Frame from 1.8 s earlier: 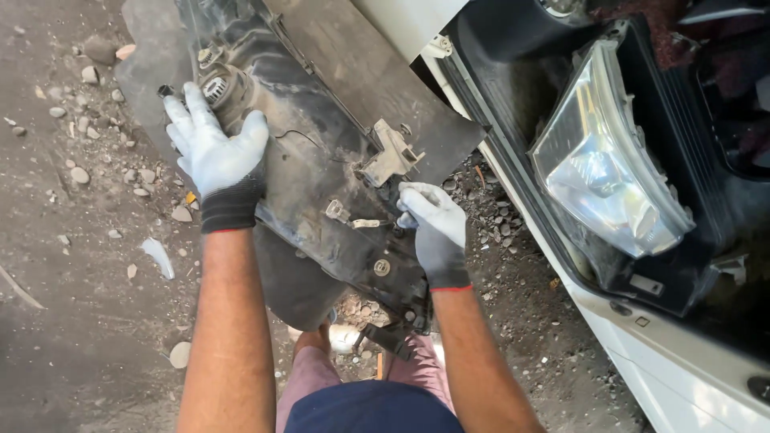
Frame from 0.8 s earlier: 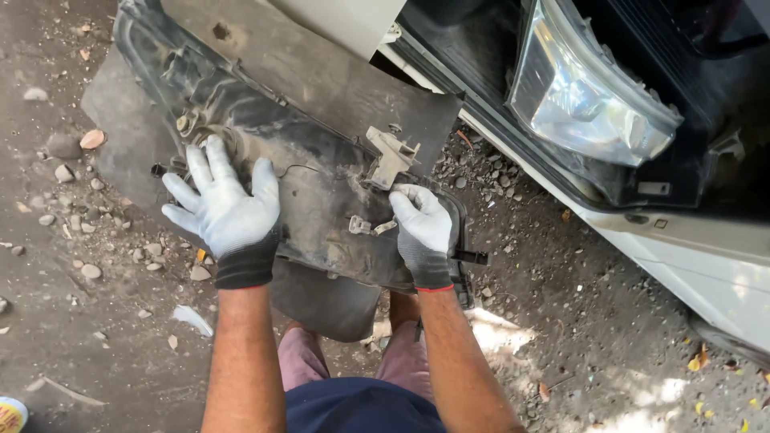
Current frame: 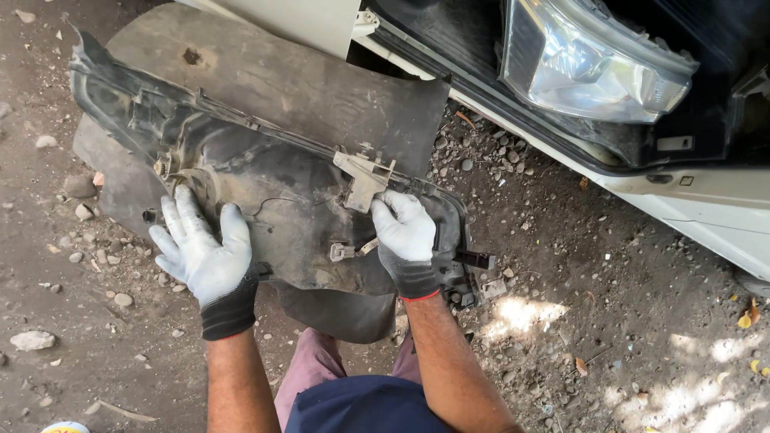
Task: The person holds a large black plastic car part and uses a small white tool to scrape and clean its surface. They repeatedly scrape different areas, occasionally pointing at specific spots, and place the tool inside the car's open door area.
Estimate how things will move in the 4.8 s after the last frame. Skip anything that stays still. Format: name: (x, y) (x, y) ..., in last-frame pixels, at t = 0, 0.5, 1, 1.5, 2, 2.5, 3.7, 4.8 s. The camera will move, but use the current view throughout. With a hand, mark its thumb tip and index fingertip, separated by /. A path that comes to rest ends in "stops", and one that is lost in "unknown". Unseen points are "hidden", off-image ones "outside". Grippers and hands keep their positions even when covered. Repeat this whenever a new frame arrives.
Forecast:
right hand: (377, 202)/(379, 195) (376, 202)/(378, 199) (386, 211)/(388, 203) (379, 231)/(377, 204) (375, 225)/(376, 205) (393, 241)/(401, 246) (382, 253)/(394, 254) (381, 263)/(390, 260)

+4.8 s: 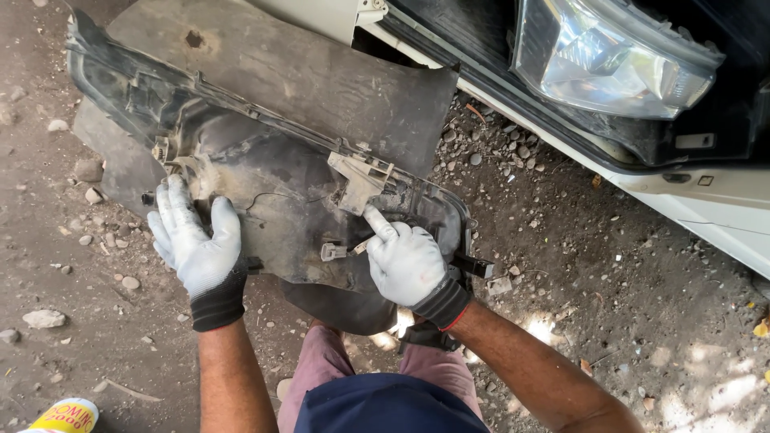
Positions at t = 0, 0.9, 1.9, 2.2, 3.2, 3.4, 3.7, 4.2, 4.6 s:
right hand: (373, 257)/(383, 254) (380, 262)/(387, 261) (378, 246)/(412, 198) (372, 248)/(408, 199) (357, 244)/(395, 197) (361, 242)/(395, 197) (362, 244)/(394, 196) (392, 239)/(415, 196) (368, 255)/(377, 204)

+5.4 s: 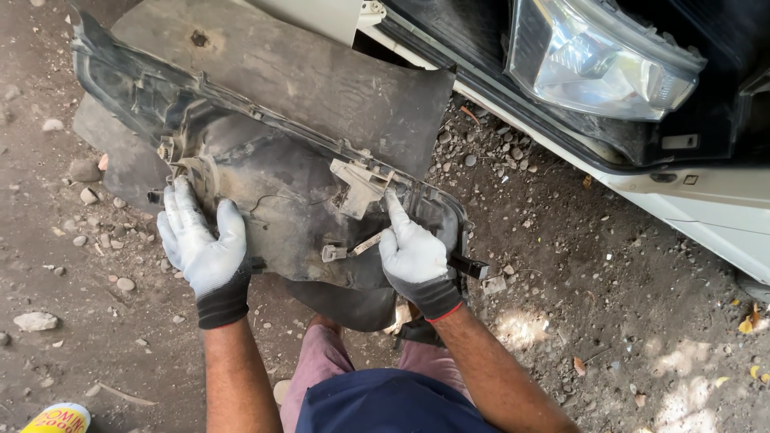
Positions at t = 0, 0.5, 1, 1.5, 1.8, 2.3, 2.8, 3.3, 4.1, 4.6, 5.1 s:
black plastic headlight housing: (278, 189) (280, 191) (302, 190) (288, 206) (280, 206) (273, 170) (272, 198) (273, 190) stops
small white scraping tool: hidden hidden hidden hidden hidden outside (419, 215) (418, 245) (405, 244) (396, 236) (395, 232)
left hand: (228, 205)/(178, 181) (227, 206)/(178, 180) (244, 212)/(205, 186) (242, 231)/(199, 205) (242, 237)/(202, 210) (212, 190)/(170, 160) (213, 210)/(167, 187) (217, 196)/(173, 178) (224, 194)/(179, 177) stops
right hand: (387, 232)/(395, 192) (378, 241)/(383, 200) (467, 54)/(463, 56) outside outside outside (427, 255)/(415, 218) (422, 265)/(432, 251) (413, 256)/(424, 251) (408, 248)/(418, 242) (406, 246)/(418, 240)

